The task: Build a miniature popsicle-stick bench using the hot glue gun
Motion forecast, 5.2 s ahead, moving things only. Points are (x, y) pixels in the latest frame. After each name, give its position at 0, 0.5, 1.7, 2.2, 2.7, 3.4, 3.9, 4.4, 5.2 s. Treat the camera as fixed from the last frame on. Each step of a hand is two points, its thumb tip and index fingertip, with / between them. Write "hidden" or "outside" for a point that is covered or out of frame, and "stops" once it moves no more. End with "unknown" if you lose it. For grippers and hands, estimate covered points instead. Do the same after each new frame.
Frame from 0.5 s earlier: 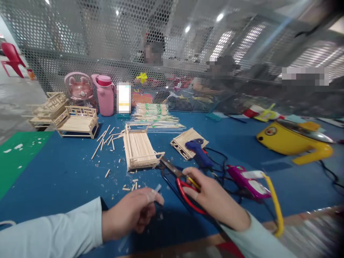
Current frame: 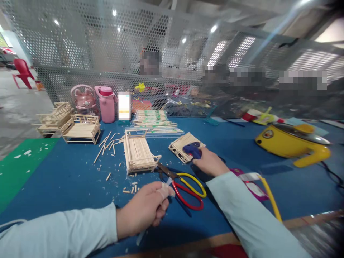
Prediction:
blue hot glue gun: (193, 150) (195, 152) (192, 148) (187, 151) (186, 152) (183, 149) (178, 153) stops
translucent glue stick: (160, 196) (175, 180) (177, 173) (174, 171) (173, 171) (168, 186) (165, 179) (154, 189) (171, 180)
slatted wooden stick platform: (184, 145) (177, 152) (173, 152) stops
left hand: (172, 186)/(172, 195) (180, 168)/(186, 174) (182, 168)/(187, 176) (179, 167)/(184, 173) (177, 167)/(184, 174) (174, 174)/(180, 179) (172, 176)/(169, 195) (166, 170)/(166, 177) (182, 196)/(180, 185)
right hand: (195, 159)/(193, 152) (193, 159)/(190, 149) (189, 159)/(191, 143) (184, 161)/(187, 149) (186, 162)/(186, 150) (181, 155)/(186, 147) (169, 167)/(170, 177) (186, 176)/(197, 197) (196, 193)/(189, 191)

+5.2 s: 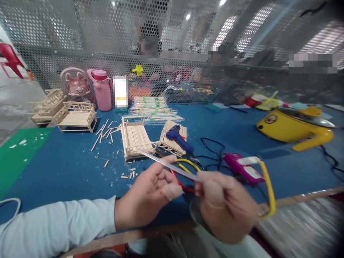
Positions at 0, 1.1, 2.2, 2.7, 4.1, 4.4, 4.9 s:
blue hot glue gun: (178, 138) (178, 138) (178, 137) (180, 135) (192, 129) (192, 132) (188, 132)
translucent glue stick: (169, 166) (159, 178) (162, 180) (168, 154) (179, 155) (177, 158) (177, 158)
left hand: (181, 180)/(179, 170) (169, 178)/(172, 168) (175, 169)/(166, 188) (172, 152)/(177, 155) (182, 157)/(183, 166) (187, 154)/(180, 168) (188, 154)/(181, 164)
right hand: (195, 177)/(188, 175) (163, 185)/(174, 202) (178, 145)/(183, 142) (179, 141)/(179, 134) (190, 140)/(193, 125) (192, 144)/(192, 129) (191, 145)/(192, 129)

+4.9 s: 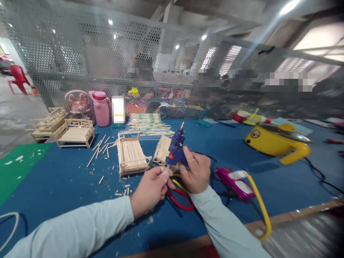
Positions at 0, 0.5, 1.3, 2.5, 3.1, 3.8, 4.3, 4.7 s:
blue hot glue gun: (177, 147) (175, 145) (169, 145) stops
translucent glue stick: (168, 172) (168, 181) (167, 166) stops
short wooden stick piece: hidden hidden hidden hidden hidden (125, 177) (125, 168) (122, 164)
left hand: (176, 168)/(171, 178) (172, 164)/(172, 174) (106, 150)/(108, 149) (104, 155)/(106, 150) (108, 159)/(106, 147) (110, 161)/(108, 150) (112, 165)/(112, 159) (119, 167)/(113, 151)
right hand: (181, 159)/(180, 145) (178, 153)/(177, 140) (166, 141)/(165, 133) (137, 176)/(133, 176) (124, 185)/(121, 184) (126, 176)/(126, 177) (128, 168)/(127, 171) (126, 164)/(124, 162)

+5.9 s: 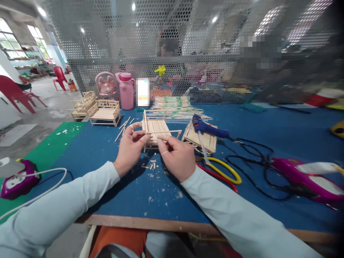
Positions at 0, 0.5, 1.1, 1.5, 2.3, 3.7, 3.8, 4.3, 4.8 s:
left hand: (149, 136)/(141, 125) (150, 137)/(142, 126) (149, 138)/(144, 128) (150, 140)/(153, 137) (151, 139)/(155, 137) (151, 138)/(155, 140) stops
right hand: (159, 139)/(154, 136) (154, 140)/(148, 140) (151, 138)/(147, 138) (151, 138)/(145, 137) (152, 138)/(147, 138) (154, 141)/(147, 140) (157, 142)/(149, 140) (154, 140)/(148, 138) (152, 139)/(148, 137)

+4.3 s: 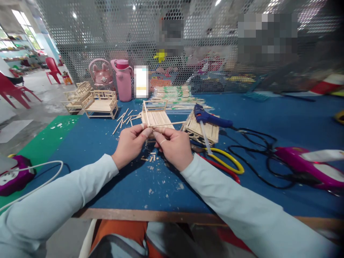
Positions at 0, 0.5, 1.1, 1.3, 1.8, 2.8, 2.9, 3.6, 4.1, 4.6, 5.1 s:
blue hot glue gun: (207, 117) (207, 117) (207, 117) (207, 117) (207, 117) (237, 92) (242, 88) (204, 122) (202, 122) (205, 122) (202, 123)
translucent glue stick: (205, 138) (205, 138) (205, 138) (205, 138) (205, 138) (300, 112) (323, 106) (277, 133) (272, 136) (275, 137) (273, 140)
short wooden stick piece: (152, 129) (151, 129) (153, 132) (153, 138) hidden hidden hidden hidden hidden hidden hidden
left hand: (152, 129)/(156, 132) (152, 129)/(155, 132) (151, 132)/(147, 123) (153, 140)/(153, 134) (138, 123)/(137, 125) (152, 143)/(146, 132) (153, 142)/(147, 138) (154, 134)/(147, 145) unknown
right hand: (155, 132)/(148, 130) (152, 130)/(148, 129) (158, 134)/(152, 130) (157, 139)/(151, 135) (228, 106)/(218, 97) unknown

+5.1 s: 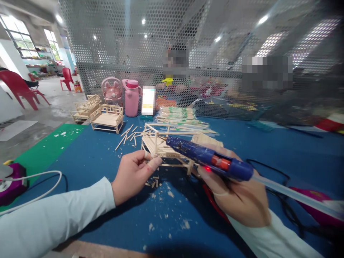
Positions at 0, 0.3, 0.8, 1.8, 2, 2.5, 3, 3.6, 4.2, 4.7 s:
blue hot glue gun: (212, 158) (214, 158) (240, 143) (208, 145) stops
translucent glue stick: (296, 196) (298, 196) (313, 180) (207, 171) (207, 171) (207, 171) (207, 171) hidden hidden hidden
unfinished stick bench with rails: (163, 147) (164, 147) (167, 148) (158, 147) (158, 147) (158, 147) (162, 143) (161, 153) stops
short wooden stick piece: hidden hidden hidden hidden (146, 185) (151, 188) (165, 153) (165, 155) (161, 152) (161, 152)
left hand: (160, 159)/(151, 169) (159, 159)/(151, 169) (158, 158)/(150, 167) (133, 161)/(137, 149) (142, 168)/(144, 150) (156, 191)/(155, 155) (150, 156)/(150, 145) (157, 166)/(156, 161) (160, 171)/(160, 165) (160, 171)/(160, 165)
right hand: (197, 165)/(195, 144) (198, 163)/(197, 143) (217, 148)/(222, 131) (205, 152)/(205, 147) (161, 176)/(152, 175) (153, 188)/(147, 191) (166, 153)/(162, 152) (170, 157)/(164, 159) (165, 154)/(160, 154) (164, 154)/(159, 154)

